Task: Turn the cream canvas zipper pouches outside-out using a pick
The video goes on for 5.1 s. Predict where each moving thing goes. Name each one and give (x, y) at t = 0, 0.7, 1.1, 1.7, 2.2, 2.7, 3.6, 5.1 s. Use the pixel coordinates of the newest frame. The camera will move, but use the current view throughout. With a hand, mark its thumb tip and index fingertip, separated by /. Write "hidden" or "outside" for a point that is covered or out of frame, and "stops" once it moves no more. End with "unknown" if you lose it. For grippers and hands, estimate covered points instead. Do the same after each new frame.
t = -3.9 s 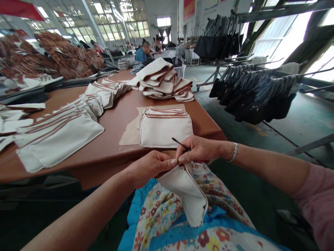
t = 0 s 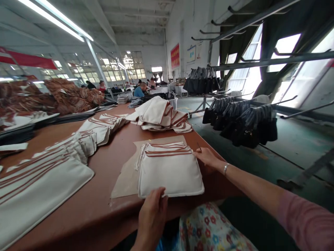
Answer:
thin dark pick tool: hidden (195, 144) (189, 149) (168, 168) (181, 211) (186, 198) hidden (189, 202)
cream canvas zipper pouch: (170, 174) (169, 178) (182, 188) outside outside outside outside hidden
left hand: (165, 197)/(166, 190) (190, 158)/(189, 155) (181, 187)/(179, 187) outside outside (181, 249)/outside (183, 231)/(183, 250) unknown

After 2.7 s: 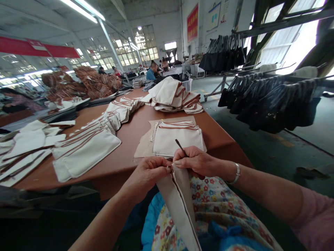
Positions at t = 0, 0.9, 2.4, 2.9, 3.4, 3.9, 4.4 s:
thin dark pick tool: (181, 148) hidden (183, 150) (176, 154) (169, 158) (182, 154) (181, 154)
cream canvas zipper pouch: (179, 204) (184, 209) hidden (166, 197) (173, 191) (188, 208) (188, 207)
left hand: (174, 171)/(172, 174) (177, 164)/(177, 176) unknown
right hand: (174, 164)/(178, 168) (186, 172)/(181, 175) (172, 165)/(167, 156) unknown

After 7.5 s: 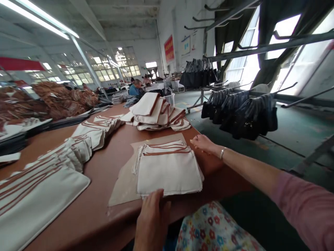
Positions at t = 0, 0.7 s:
left hand: (164, 202)/(164, 192) (186, 155)/(185, 152)

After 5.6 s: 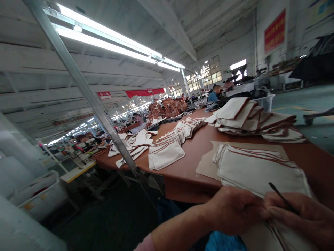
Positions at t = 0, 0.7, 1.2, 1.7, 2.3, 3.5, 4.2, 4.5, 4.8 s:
thin dark pick tool: (282, 197) (274, 170) (271, 181) (272, 185) (265, 186) (291, 192) (292, 221) (291, 221) (292, 223)
cream canvas zipper pouch: (277, 236) (278, 246) (269, 236) (256, 247) (286, 250) outside outside outside outside
left hand: (277, 226)/(261, 226) (251, 202)/(251, 207) unknown
right hand: (266, 211)/(281, 226) (272, 179)/(269, 199) (270, 198)/(270, 196) (266, 209)/(265, 208) (270, 208)/(254, 193) (284, 208)/(287, 217) (314, 242)/outside (308, 235)/outside (301, 237)/outside

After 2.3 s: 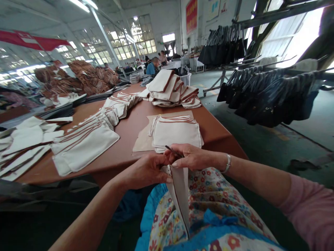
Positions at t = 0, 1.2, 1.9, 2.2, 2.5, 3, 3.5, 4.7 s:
thin dark pick tool: (172, 151) (187, 147) (185, 168) (185, 168) (186, 169) (199, 141) (189, 148) (193, 150)
cream canvas zipper pouch: (180, 194) (187, 189) (187, 189) (187, 190) (190, 192) (194, 192) (189, 192) (192, 193)
left hand: (174, 180)/(173, 174) (182, 169)/(180, 172) (181, 165)/(181, 169) (181, 167)/(180, 171) (183, 171)/(181, 172) (186, 172)/(188, 177) (181, 168)/(182, 170) (186, 170)/(182, 177)
right hand: (173, 168)/(165, 160) (183, 160)/(184, 166) (193, 176)/(203, 187) (192, 173)/(202, 188) (189, 176)/(198, 190) (192, 155)/(191, 150) (186, 166)/(185, 166) (189, 161)/(189, 166)

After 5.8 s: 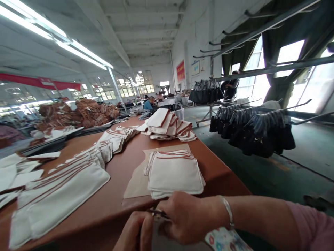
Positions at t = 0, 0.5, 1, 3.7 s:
thin dark pick tool: (158, 213) hidden hidden (171, 184)
cream canvas zipper pouch: (170, 238) (149, 114) (156, 115) (156, 115)
cream canvas zipper pouch: (175, 174) (175, 174) (175, 174) (163, 204)
right hand: (162, 241)/(161, 232) (164, 117)/(166, 119) unknown

